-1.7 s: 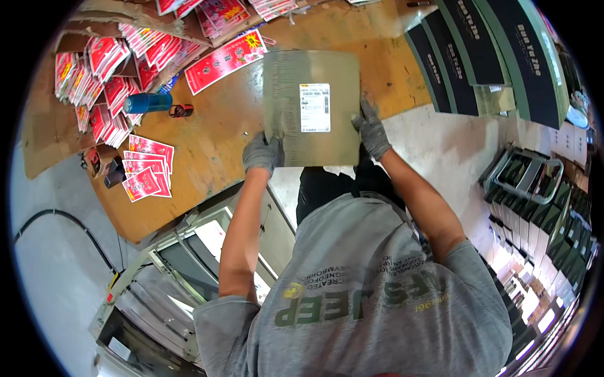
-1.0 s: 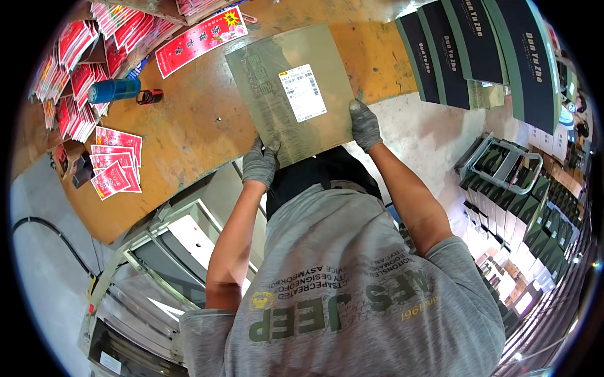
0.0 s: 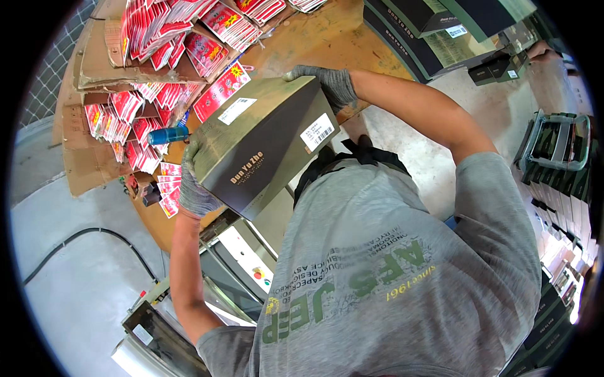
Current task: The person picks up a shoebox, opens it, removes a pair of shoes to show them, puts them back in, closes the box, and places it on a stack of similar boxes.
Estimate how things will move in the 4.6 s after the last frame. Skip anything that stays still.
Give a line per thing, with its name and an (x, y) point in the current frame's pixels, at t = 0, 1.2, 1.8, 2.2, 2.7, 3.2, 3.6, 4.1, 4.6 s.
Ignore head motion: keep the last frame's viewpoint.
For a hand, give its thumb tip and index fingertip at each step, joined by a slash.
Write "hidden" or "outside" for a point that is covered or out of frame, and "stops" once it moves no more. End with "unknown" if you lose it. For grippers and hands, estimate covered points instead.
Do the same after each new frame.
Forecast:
olive green shoebox: (262, 141) (235, 157) (238, 150) (231, 164) stops
gray and black hiking shoe: hidden hidden hidden (253, 142) (229, 145) (302, 69) (291, 80) stops
gray and black hiking shoe with tag: hidden (278, 109) (278, 109) (278, 109) (278, 109) (278, 109) (284, 115) (216, 136) (227, 124)
white tissue paper: hidden (264, 131) (251, 129) (214, 167) (223, 166) (227, 164) (231, 168) (223, 186) (202, 174)
left hand: (200, 152)/(221, 136) (176, 204)/(183, 202) (270, 148)/(267, 147) (219, 191)/(206, 191) (259, 169)/(240, 166) (265, 171)/(240, 167) (264, 171)/(241, 167) (256, 160)/(231, 159) (209, 141)/(213, 124)
right hand: (285, 78)/(284, 103) (291, 120)/(299, 99) (313, 134)/(307, 120) (292, 139)/(286, 132) (255, 149)/(252, 146) (336, 84)/(332, 80) (262, 120)/(254, 121) (239, 131)/(227, 125) (252, 135)/(260, 97)

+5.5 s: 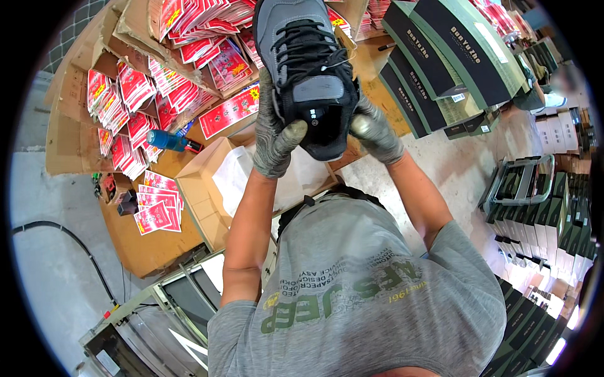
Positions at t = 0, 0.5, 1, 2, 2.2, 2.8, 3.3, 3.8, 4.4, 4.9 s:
gray and black hiking shoe: (334, 113) (334, 113) (335, 120) (369, 76) (377, 72) (379, 73) (342, 82) (330, 105) (292, 133) (291, 160)
gray and black hiking shoe with tag: (305, 71) (278, 133) (277, 160) (295, 90) (289, 85) (290, 82) (278, 102) (268, 132) (238, 166) (238, 166)
white tissue paper: (234, 179) (234, 179) (234, 179) (234, 179) (234, 179) (234, 179) (234, 179) (234, 179) (230, 184) (247, 177)
left hand: (305, 125)/(269, 69) (269, 164)/(267, 137) (272, 182)/(264, 160) (291, 147)/(260, 103) (285, 146)/(258, 105) (288, 149)/(260, 100) (281, 159)/(249, 112) (287, 169)/(245, 147) (247, 188)/(231, 195) (255, 197)/(251, 186)
right hand: (356, 115)/(335, 84) (350, 132)/(360, 119) (343, 131)/(347, 127) (356, 105)/(380, 67) (356, 107)/(385, 59) (370, 109)/(389, 56) (368, 131)/(370, 79) (357, 139)/(360, 105) (316, 136)/(310, 110) (293, 146)/(282, 131)

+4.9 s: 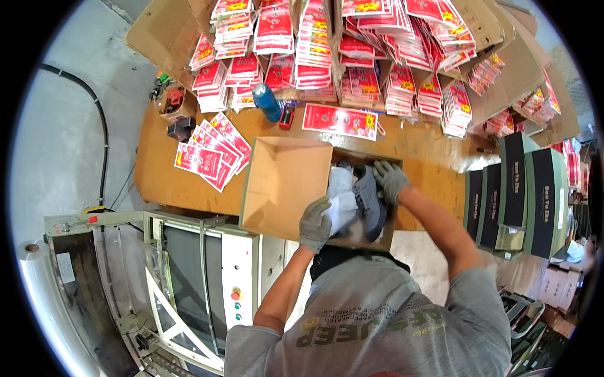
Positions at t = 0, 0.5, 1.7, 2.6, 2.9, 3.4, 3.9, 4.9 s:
olive green shoebox: (319, 193) (319, 193) (319, 193) (357, 198) (366, 195) (366, 192) (365, 181) (369, 156)
gray and black hiking shoe: (369, 202) (376, 191) (376, 191) hidden hidden hidden hidden hidden
red tape dispenser: (287, 116) (287, 116) (287, 116) (287, 116) (287, 116) (287, 116) (286, 116) (359, 181)
left hand: (325, 215)/(328, 204) (292, 89)/(287, 77) (358, 248)/(359, 241) (326, 229)/(313, 222) (368, 249)/(361, 241) (318, 183)/(306, 180) (290, 123)/(277, 129) (356, 181)/(358, 180)
right hand: (377, 191)/(375, 171) (369, 214)/(388, 191) (374, 207)/(387, 190) (378, 203)/(386, 187) (377, 169)/(373, 158) (390, 207)/(396, 197) (394, 198)/(408, 193) (361, 212)/(373, 185)

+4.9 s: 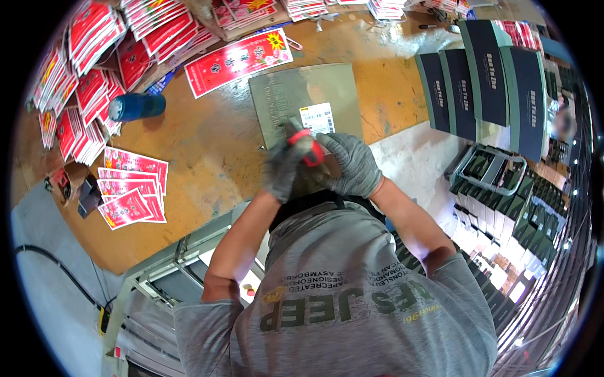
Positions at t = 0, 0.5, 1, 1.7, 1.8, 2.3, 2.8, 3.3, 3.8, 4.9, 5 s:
olive green shoebox: (307, 113) (306, 129) (308, 129) (404, 191) (421, 208) (482, 303) (495, 360) (470, 364) (467, 367) (487, 359) (487, 359)
red tape dispenser: (306, 146) (168, 125) (174, 120) stops
left hand: (299, 138)/(298, 129) (176, 122)/(158, 118) (274, 166)/(266, 155) (349, 202)/(350, 185) (384, 207)/(380, 187) (483, 273)/(485, 263) (485, 299)/(485, 296) (476, 291)/(480, 281) (466, 292)/(472, 284) (463, 222)/(462, 214) (463, 221)/(462, 212)
right hand: (321, 169)/(323, 133) (352, 143)/(357, 134) (353, 143)/(344, 135) (410, 226)/(404, 201) (418, 244)/(417, 217) (443, 306)/(449, 299) (468, 367)/(472, 363) outside (454, 373)/outside (460, 246)/(462, 243) (459, 243)/(462, 239)

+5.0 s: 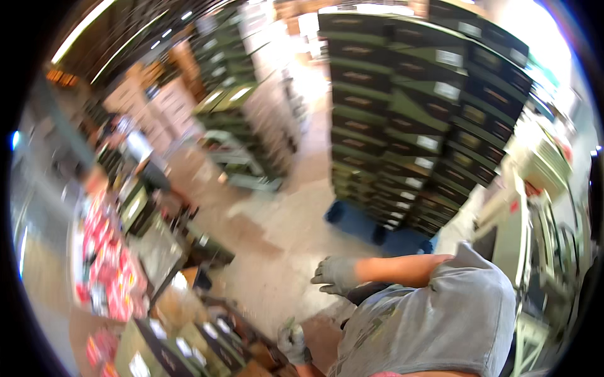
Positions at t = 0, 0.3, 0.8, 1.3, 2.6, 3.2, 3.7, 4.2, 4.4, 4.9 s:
olive green shoebox: (151, 353) (151, 353) (152, 371) outside outside outside outside outside outside outside
left hand: (298, 328)/(291, 322) (281, 350)/(276, 349) outside outside outside outside outside outside outside outside
right hand: (324, 288)/(317, 279) (286, 320)/(270, 311) (133, 327)/(144, 330) outside outside outside outside outside outside outside

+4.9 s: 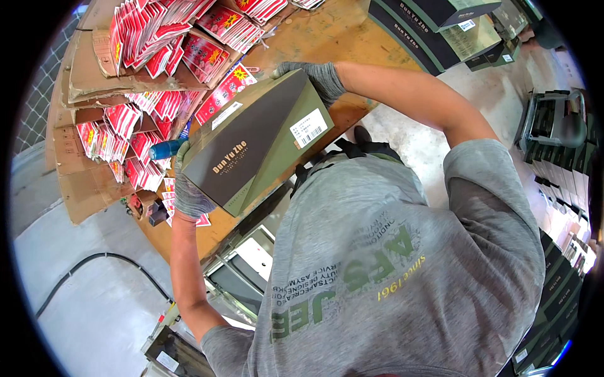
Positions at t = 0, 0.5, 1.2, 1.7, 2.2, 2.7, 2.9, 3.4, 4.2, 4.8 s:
olive green shoebox: (257, 141) (260, 137) (245, 168) (259, 160) stops
white tissue paper: hidden hidden (270, 135) (269, 136) (247, 163) (248, 158) (245, 160) (249, 161) (244, 175) (217, 194)
gray knit sneaker: hidden hidden hidden hidden (264, 149) (242, 133) (277, 57) (312, 66) stops
gray knit sneaker with tag: hidden hidden hidden hidden (277, 120) (277, 120) (277, 120) (295, 132) (260, 122) (238, 142)
left hand: (232, 183)/(207, 144) (245, 201)/(193, 152) (168, 206)/(178, 197) (307, 164)/(283, 151) (260, 187)/(262, 188) (259, 184)/(261, 185) (260, 184)/(261, 185) (262, 184)/(263, 184) (243, 202)/(236, 215) (226, 167)/(221, 151)
right hand: (271, 73)/(273, 102) (282, 70)/(275, 100) (300, 103)/(301, 91) (312, 107)/(313, 97) (298, 144)/(300, 141) (287, 136)/(279, 136) (330, 93)/(315, 94) (270, 117)/(258, 119) (288, 120)/(272, 109) (280, 154)/(278, 150)

